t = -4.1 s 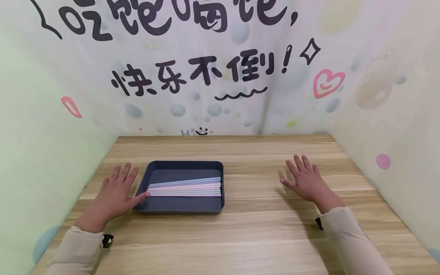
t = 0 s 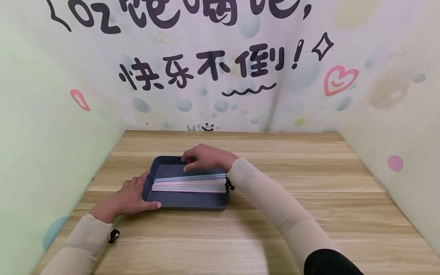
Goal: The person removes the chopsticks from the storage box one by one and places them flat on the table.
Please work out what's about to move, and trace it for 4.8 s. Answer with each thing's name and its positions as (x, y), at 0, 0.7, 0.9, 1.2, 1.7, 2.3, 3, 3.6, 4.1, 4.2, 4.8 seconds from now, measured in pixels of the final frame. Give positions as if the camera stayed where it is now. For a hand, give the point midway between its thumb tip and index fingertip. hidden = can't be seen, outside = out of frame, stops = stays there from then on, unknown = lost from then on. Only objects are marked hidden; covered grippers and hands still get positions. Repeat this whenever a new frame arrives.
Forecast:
light blue chopstick: (190, 176) (190, 176) (190, 176) (190, 176) (190, 177) (191, 175) (192, 174) (190, 172) (190, 166) (191, 165) (210, 162)
right hand: (183, 166) (184, 172) (185, 174) (186, 175) (188, 175) (188, 174) (188, 175) (187, 172) (188, 166) (189, 165) (209, 162)

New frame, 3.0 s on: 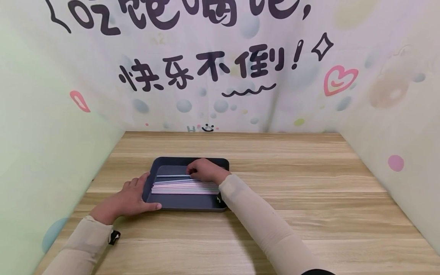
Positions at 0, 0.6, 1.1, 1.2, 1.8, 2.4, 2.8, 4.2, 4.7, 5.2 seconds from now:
light blue chopstick: (192, 175) (190, 173) (191, 167) (191, 166) (210, 163) (235, 165) (246, 169) (275, 196) (273, 200) (274, 202)
right hand: (188, 176) (187, 172) (188, 167) (189, 166) (209, 163) (233, 165) (244, 170) (273, 197) (270, 200) (270, 202)

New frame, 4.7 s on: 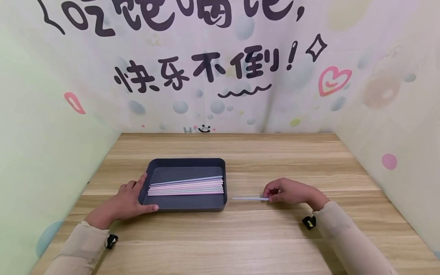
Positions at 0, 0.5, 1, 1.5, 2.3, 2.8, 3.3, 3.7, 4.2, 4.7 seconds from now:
right hand: (266, 200) (267, 202) (266, 203) (266, 203) (246, 185) (223, 181) (209, 170) (195, 166) (184, 168) (180, 177)

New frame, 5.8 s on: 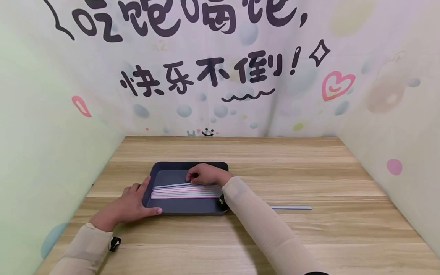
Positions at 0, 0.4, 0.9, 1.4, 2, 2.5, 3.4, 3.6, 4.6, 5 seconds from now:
light blue chopstick: (190, 183) (191, 182) (191, 181) (191, 180) (189, 175) (189, 174) (218, 175) (227, 176) (262, 188) (269, 192)
right hand: (189, 182) (188, 181) (189, 182) (189, 180) (186, 175) (186, 173) (215, 176) (224, 176) (256, 188) (265, 192)

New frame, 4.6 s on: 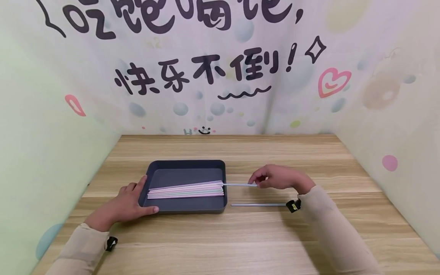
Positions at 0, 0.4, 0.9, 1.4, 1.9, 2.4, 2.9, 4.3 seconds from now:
light blue chopstick: (258, 186) (266, 190) (268, 194) (268, 197) stops
right hand: (253, 186) (262, 190) (265, 194) (264, 197) (264, 197) (264, 197) (264, 197) (227, 182)

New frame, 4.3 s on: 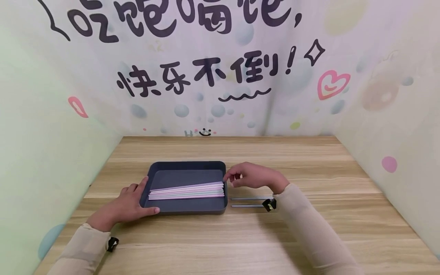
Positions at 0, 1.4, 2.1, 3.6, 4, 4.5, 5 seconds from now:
right hand: (227, 183) (184, 178) (182, 183) (185, 184) stops

